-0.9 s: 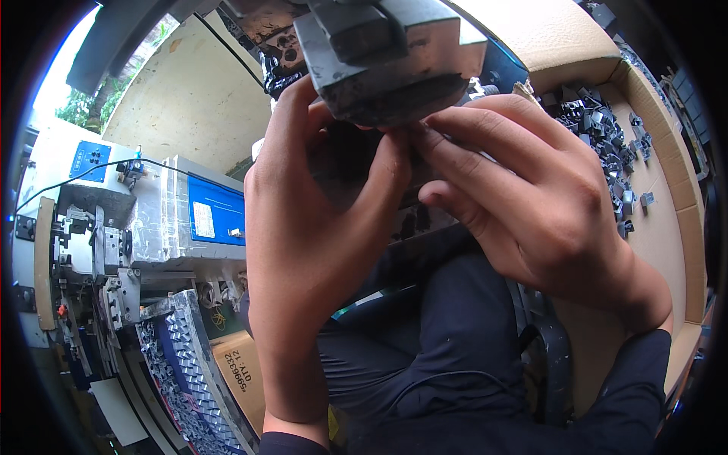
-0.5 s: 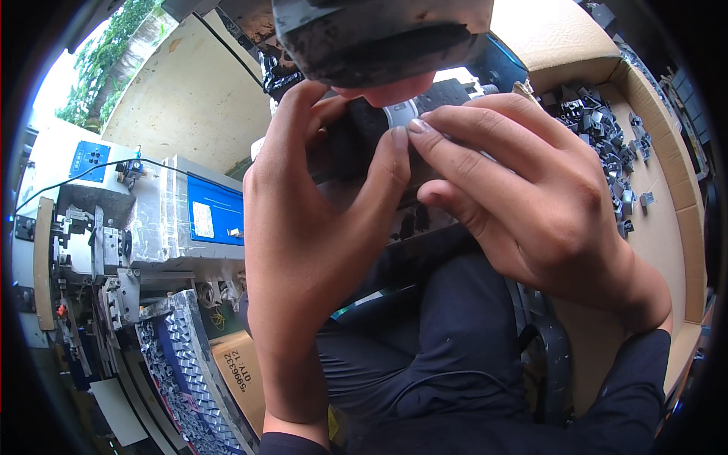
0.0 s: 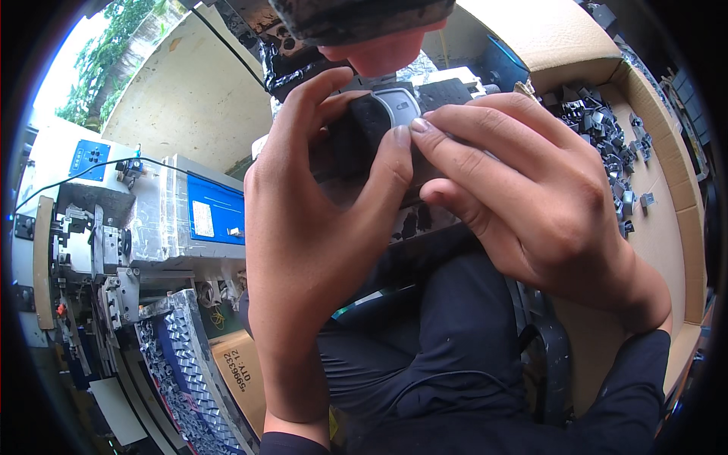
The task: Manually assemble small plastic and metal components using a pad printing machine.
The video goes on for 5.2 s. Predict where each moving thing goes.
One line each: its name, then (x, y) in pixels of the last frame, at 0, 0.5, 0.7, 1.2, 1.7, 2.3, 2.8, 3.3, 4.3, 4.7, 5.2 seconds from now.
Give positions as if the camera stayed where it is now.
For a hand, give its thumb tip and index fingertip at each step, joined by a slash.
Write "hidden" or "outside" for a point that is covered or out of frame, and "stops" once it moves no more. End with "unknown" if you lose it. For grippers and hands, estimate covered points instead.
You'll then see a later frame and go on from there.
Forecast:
gray plastic button cap with lock icon: (399, 108) (397, 108) (399, 108) (397, 106) (398, 107) (395, 106) (397, 108) (399, 108) (400, 108) (394, 102) (355, 308)
left hand: (390, 133)/(349, 80) (392, 136)/(347, 80) (393, 135)/(349, 81) (396, 135)/(351, 81) (399, 136)/(347, 81) (396, 136)/(344, 82) (396, 135)/(349, 85) (403, 132)/(357, 88) (400, 141)/(359, 99) (393, 131)/(363, 92) (351, 327)/(333, 267)
right hand: (443, 194)/(437, 140) (439, 188)/(437, 139) (444, 175)/(446, 138) (455, 148)/(457, 134) (463, 139)/(455, 115) (460, 141)/(465, 143) (463, 145)/(466, 143) (461, 143)/(469, 139) (457, 145)/(471, 141) (455, 137)/(470, 134) (408, 297)/(411, 266)

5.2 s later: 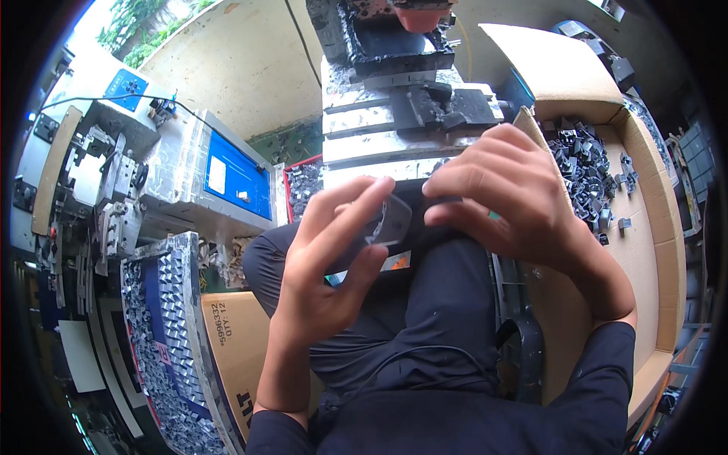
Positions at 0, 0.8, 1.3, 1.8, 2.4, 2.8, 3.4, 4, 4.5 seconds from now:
gray plastic button cap with lock icon: (390, 221) (381, 325) (342, 273) hidden hidden hidden hidden hidden hidden
small gray plastic button cap: hidden hidden hidden hidden hidden hidden (587, 147) (530, 88) (458, 119)
left hand: (379, 244)/(386, 180) (348, 341)/(389, 298) (326, 282)/(346, 240) (303, 206)/(302, 208) (304, 206)/(302, 211) (297, 206)/(294, 213) (296, 206)/(293, 214) (346, 129)/(366, 101) (428, 110)/(428, 83)
right hand: (430, 221)/(439, 192) (406, 327)/(414, 298) (402, 314)/(419, 286) (423, 285)/(442, 246) (593, 134)/(588, 133) (595, 149)/(592, 141) (588, 151)/(588, 145) (552, 114)/(545, 90) (482, 121)/(460, 104)

